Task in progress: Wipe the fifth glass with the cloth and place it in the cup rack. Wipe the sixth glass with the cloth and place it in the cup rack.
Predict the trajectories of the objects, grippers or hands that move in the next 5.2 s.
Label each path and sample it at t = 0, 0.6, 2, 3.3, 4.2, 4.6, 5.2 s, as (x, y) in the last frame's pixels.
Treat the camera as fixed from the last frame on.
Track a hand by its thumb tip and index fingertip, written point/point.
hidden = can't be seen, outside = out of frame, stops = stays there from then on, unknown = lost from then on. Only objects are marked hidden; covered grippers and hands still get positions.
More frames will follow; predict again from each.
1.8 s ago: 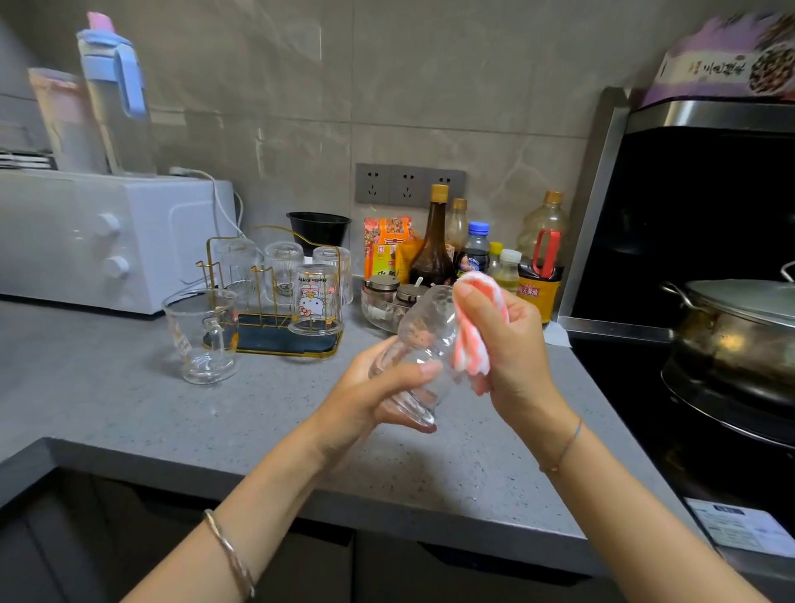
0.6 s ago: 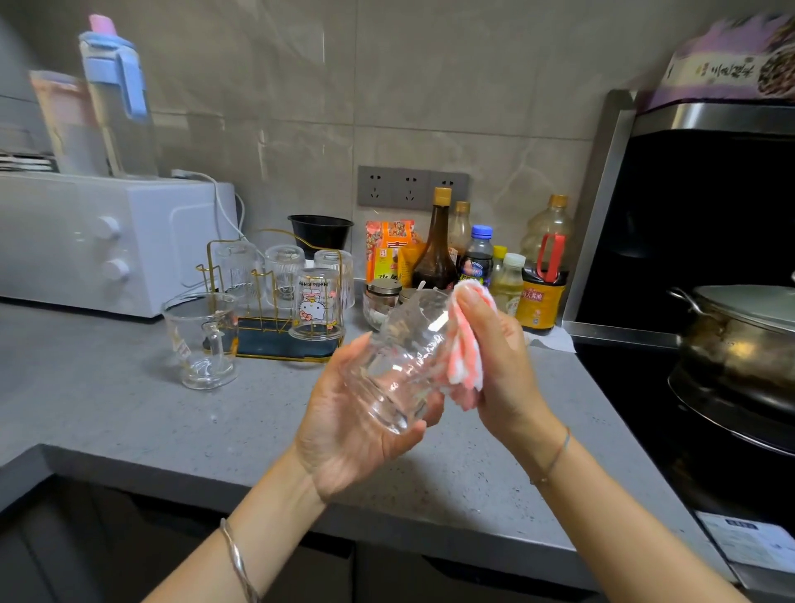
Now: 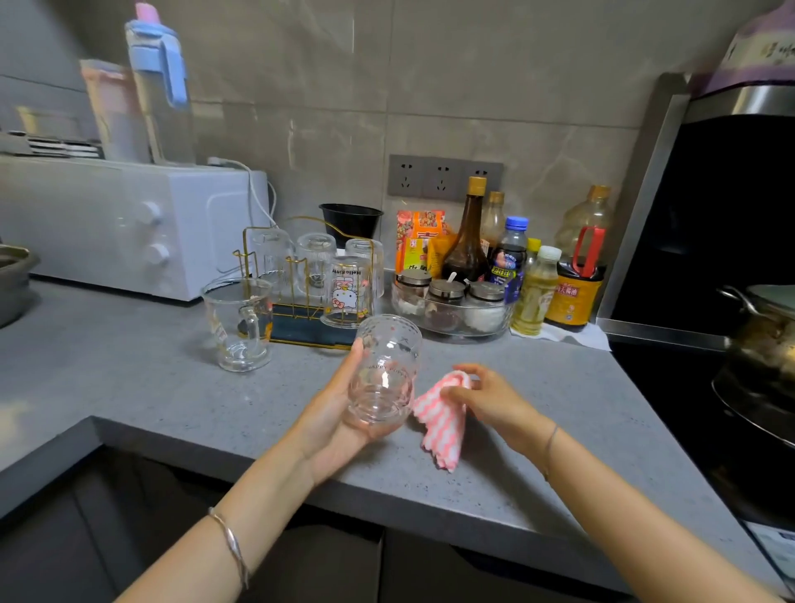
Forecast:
small clear glass: (384, 370) (360, 345) (301, 260) (295, 280) stops
clear glass mug with handle: (238, 324) (238, 324) (243, 323) (237, 321) (366, 376) (393, 385) (402, 390)
pink and white striped cloth: (443, 416) (456, 421) (456, 421) (456, 421) (456, 421) (453, 421) (489, 360)
left hand: (367, 345)/(394, 353) (357, 326)/(327, 321) (270, 296)/(245, 273) (271, 296)/(247, 271) (407, 352)/(373, 289) (434, 364)/(396, 303) (483, 319)/(471, 293)
right hand: (442, 392)/(446, 376) (386, 339)/(366, 355) (287, 246)/(297, 215) (280, 259)/(288, 232) (466, 345)/(446, 372) (480, 365)/(455, 399) (510, 328)/(495, 322)

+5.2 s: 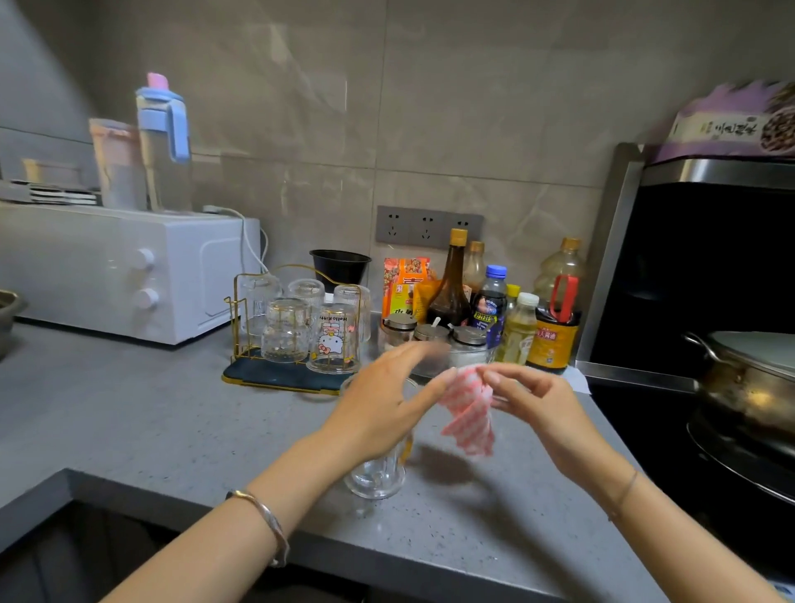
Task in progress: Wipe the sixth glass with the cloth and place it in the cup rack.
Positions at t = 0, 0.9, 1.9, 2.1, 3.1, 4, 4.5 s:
clear glass mug with handle: (376, 448) (376, 448) (376, 448) (380, 431) (434, 418) (443, 421) (449, 417)
pink and white striped cloth: (470, 408) (486, 460) (468, 425) (454, 424) (453, 360) (454, 386) (474, 366)
left hand: (461, 370)/(451, 343) (462, 355)/(435, 388) (456, 466)/(359, 353) (424, 474)/(321, 379) (419, 387)/(441, 399) (402, 370)/(455, 377) (409, 374)/(466, 391)
right hand: (488, 378)/(474, 370) (525, 483)/(502, 483) (462, 418)/(459, 402) (475, 411)/(446, 408) (452, 363)/(441, 312) (454, 409)/(427, 361) (484, 372)/(467, 318)

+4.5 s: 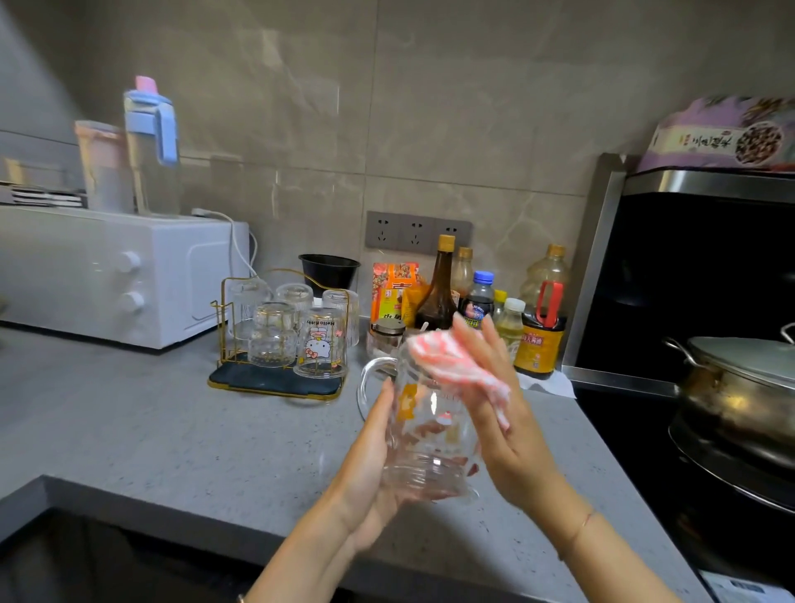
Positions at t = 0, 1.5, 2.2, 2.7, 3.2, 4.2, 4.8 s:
clear glass mug with handle: (431, 420) (431, 376) (452, 381) (455, 382) (436, 357) (440, 367) (432, 366)
pink and white striped cloth: (457, 370) (454, 344) (497, 314) (468, 313) (423, 376) (458, 340) (434, 392)
left hand: (393, 378)/(449, 395) (401, 360)/(445, 372) (418, 357)/(478, 396) (419, 354)/(448, 344) (396, 364)/(444, 377) (429, 359)/(461, 359) (415, 373)/(461, 376)
right hand: (464, 375)/(450, 323) (466, 362)/(461, 300) (497, 313)/(470, 300) (479, 321)/(464, 273) (439, 384)/(412, 340) (467, 347)/(466, 287) (445, 397)/(425, 348)

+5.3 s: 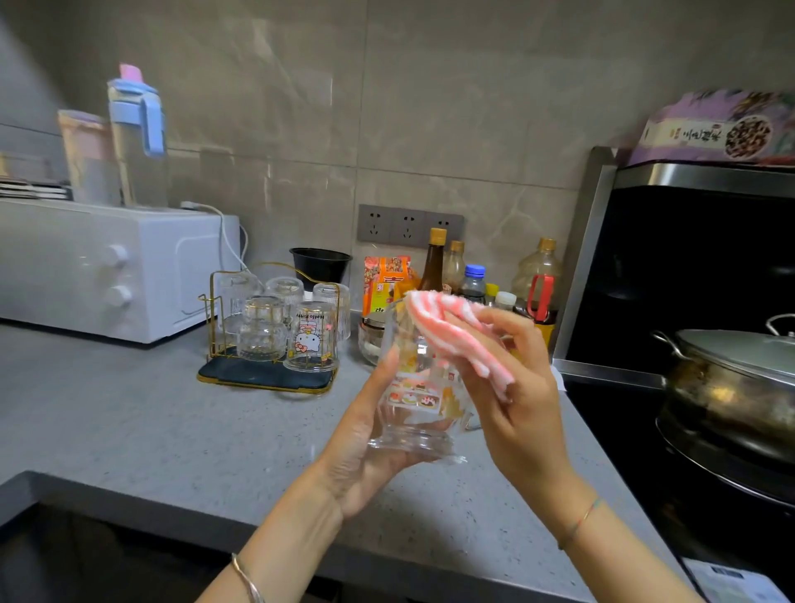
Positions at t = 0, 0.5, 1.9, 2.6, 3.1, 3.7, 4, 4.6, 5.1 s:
clear glass mug with handle: (420, 379) (404, 354) (417, 385) (374, 432) (417, 450) (437, 443) (405, 434) (414, 528) (422, 521)
pink and white striped cloth: (455, 333) (411, 374) (474, 339) (423, 438) (434, 370) (467, 409) (425, 432) (421, 556) (444, 512)
left hand: (408, 364)/(453, 375) (427, 376)/(426, 361) (388, 349)/(434, 359) (364, 391)/(436, 407) (453, 443)/(414, 391) (404, 395)/(426, 417) (354, 414)/(407, 431) (342, 485)/(359, 458) (369, 490)/(369, 449)
right hand: (460, 351)/(465, 297) (429, 394)/(418, 353) (456, 369)/(447, 328) (426, 458)/(419, 401) (433, 372)/(412, 354) (454, 369)/(449, 414) (443, 388)/(444, 470) outside/(365, 556) (425, 571)/(422, 494)

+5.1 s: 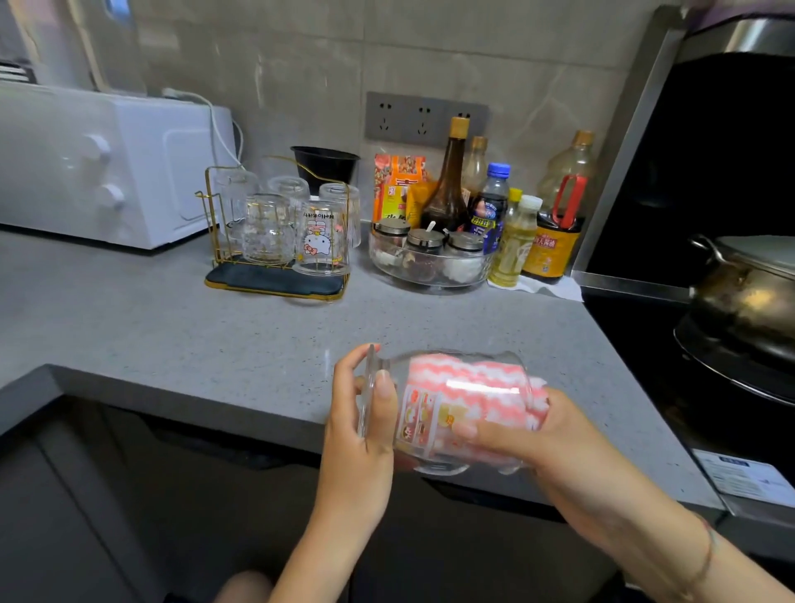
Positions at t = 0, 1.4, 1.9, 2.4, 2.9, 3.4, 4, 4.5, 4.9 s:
clear glass mug with handle: (447, 408) (460, 403) (456, 385) (462, 390) (454, 382) (455, 382) (441, 385) (452, 381) (447, 383)
pink and white striped cloth: (470, 400) (457, 402) (473, 384) (459, 390) (469, 384) (456, 380) (454, 382) (460, 378) (460, 387)
left hand: (394, 376)/(390, 342) (418, 368)/(414, 337) (387, 338)/(433, 365) (403, 353)/(415, 342) (386, 340)/(434, 371) (399, 349)/(409, 342) (386, 336)/(411, 361) (409, 321)/(416, 341) (392, 324)/(405, 332)
right hand: (450, 452)/(445, 385) (467, 435)/(431, 400) (449, 422)/(446, 379) (469, 416)/(430, 367) (448, 428)/(436, 378) (450, 426)/(419, 357) (451, 460)/(425, 379) (460, 449)/(429, 380) (459, 466)/(441, 384)

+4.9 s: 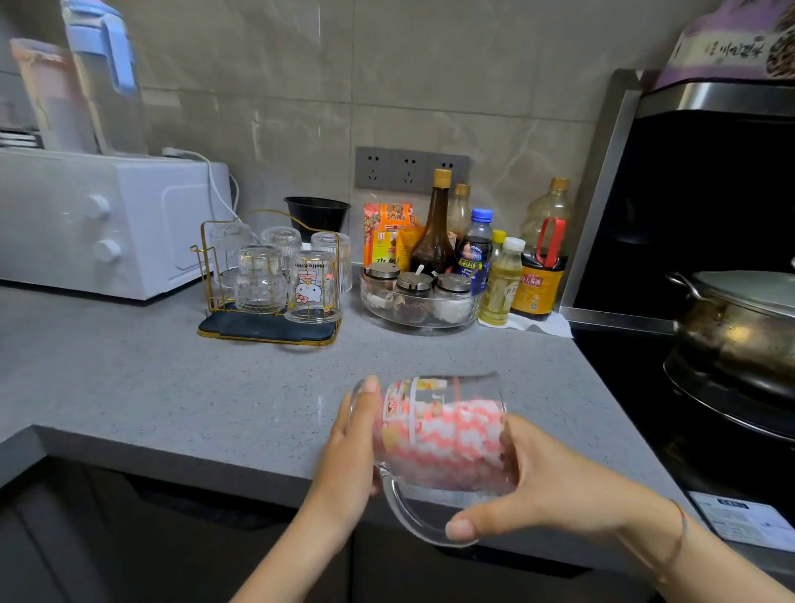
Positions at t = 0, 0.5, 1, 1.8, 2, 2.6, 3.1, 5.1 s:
clear glass mug with handle: (437, 433) (443, 429) (439, 436) (442, 419) (446, 430) (454, 417) (456, 410) hidden
pink and white striped cloth: (447, 441) (453, 425) (442, 427) (457, 416) (447, 424) (465, 416) (461, 411) hidden
left hand: (380, 377)/(396, 380) (389, 395)/(394, 364) (363, 382)/(394, 383) (382, 378)/(403, 406) (389, 376)/(392, 395) (410, 381)/(439, 397) (409, 422)/(405, 384) unknown
right hand: (449, 525)/(428, 440) (439, 431)/(419, 393) (424, 494)/(411, 417) (440, 460)/(435, 415) (442, 486)/(419, 417) (447, 448)/(441, 413) (473, 467)/(441, 403) unknown

